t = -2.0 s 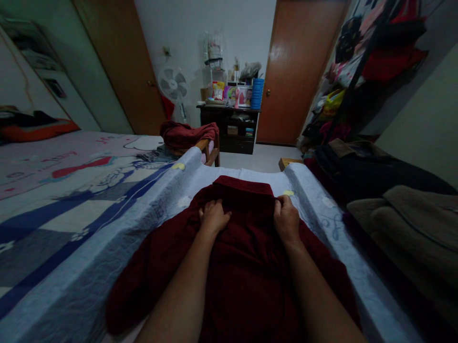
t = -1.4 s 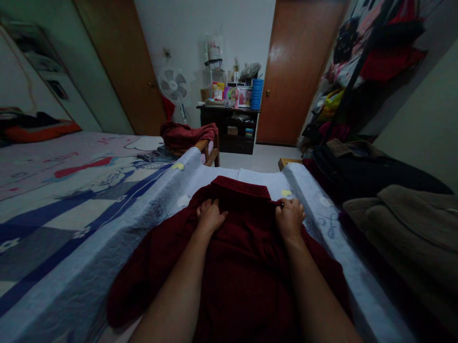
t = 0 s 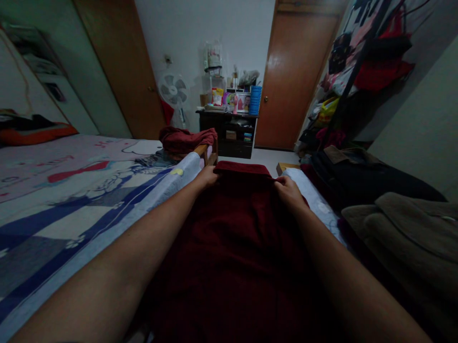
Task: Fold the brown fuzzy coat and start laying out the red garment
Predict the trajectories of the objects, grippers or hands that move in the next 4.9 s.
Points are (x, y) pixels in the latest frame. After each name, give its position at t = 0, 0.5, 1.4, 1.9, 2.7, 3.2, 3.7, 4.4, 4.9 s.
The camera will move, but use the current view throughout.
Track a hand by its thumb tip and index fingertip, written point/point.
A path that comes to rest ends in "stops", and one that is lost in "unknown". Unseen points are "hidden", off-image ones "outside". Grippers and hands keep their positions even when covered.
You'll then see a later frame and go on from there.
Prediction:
dark red collared garment: (238, 246) (239, 235) (238, 236) (233, 239) (240, 239) (244, 237) stops
left hand: (222, 176)/(223, 175) (227, 183)/(223, 169) (227, 192)/(225, 183) (198, 202)/(197, 203) (208, 198)/(214, 182) (225, 266)/(234, 241) outside/(253, 289) (231, 307)/(243, 286) (231, 307)/(242, 285)
right hand: (276, 183)/(274, 182) (265, 190)/(270, 182) (264, 196)/(263, 189) (289, 201)/(294, 196) (301, 195)/(302, 189) (297, 220)/(293, 215) (296, 230)/(302, 206) (300, 257)/(291, 254) (295, 282)/(280, 253)

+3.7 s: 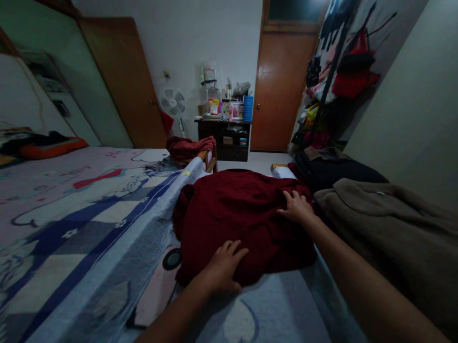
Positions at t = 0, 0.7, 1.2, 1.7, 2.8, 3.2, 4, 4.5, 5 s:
dark red collared garment: (242, 215) (241, 213) (241, 215) (241, 215) (240, 214) (238, 212) (237, 216) (235, 223) (237, 224)
left hand: (238, 293)/(248, 250) (233, 261)/(241, 248) (233, 262)/(240, 248) (240, 257)/(240, 246) (207, 255)/(217, 247) (209, 230)/(214, 226) (231, 262)/(233, 257) (224, 259)/(229, 258) (232, 293)/(235, 294)
right hand: (279, 210)/(283, 193) (281, 228)/(276, 228) (278, 244)/(268, 228) (288, 191)/(302, 174) (274, 253)/(267, 252) (273, 237)/(272, 236) (265, 275)/(257, 274) (238, 297)/(231, 297) (271, 289)/(264, 281)

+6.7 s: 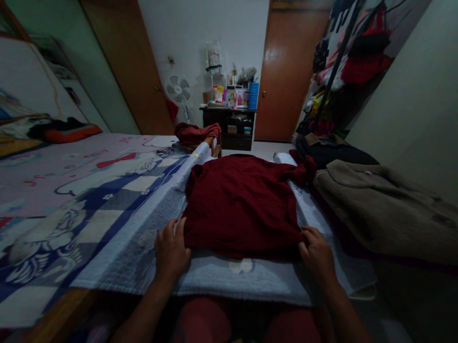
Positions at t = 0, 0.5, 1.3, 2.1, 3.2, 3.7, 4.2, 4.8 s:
left hand: (184, 241)/(185, 221) (178, 235)/(183, 223) (163, 244)/(175, 225) (213, 249)/(226, 236) (227, 245)/(232, 251) (235, 265)/(235, 251) (228, 242)/(237, 241) (239, 266)/(243, 250)
right hand: (302, 240)/(297, 234) (304, 253)/(297, 235) (317, 247)/(311, 235) (314, 251)/(311, 240) (324, 256)/(321, 238) (322, 257)/(317, 239) stops

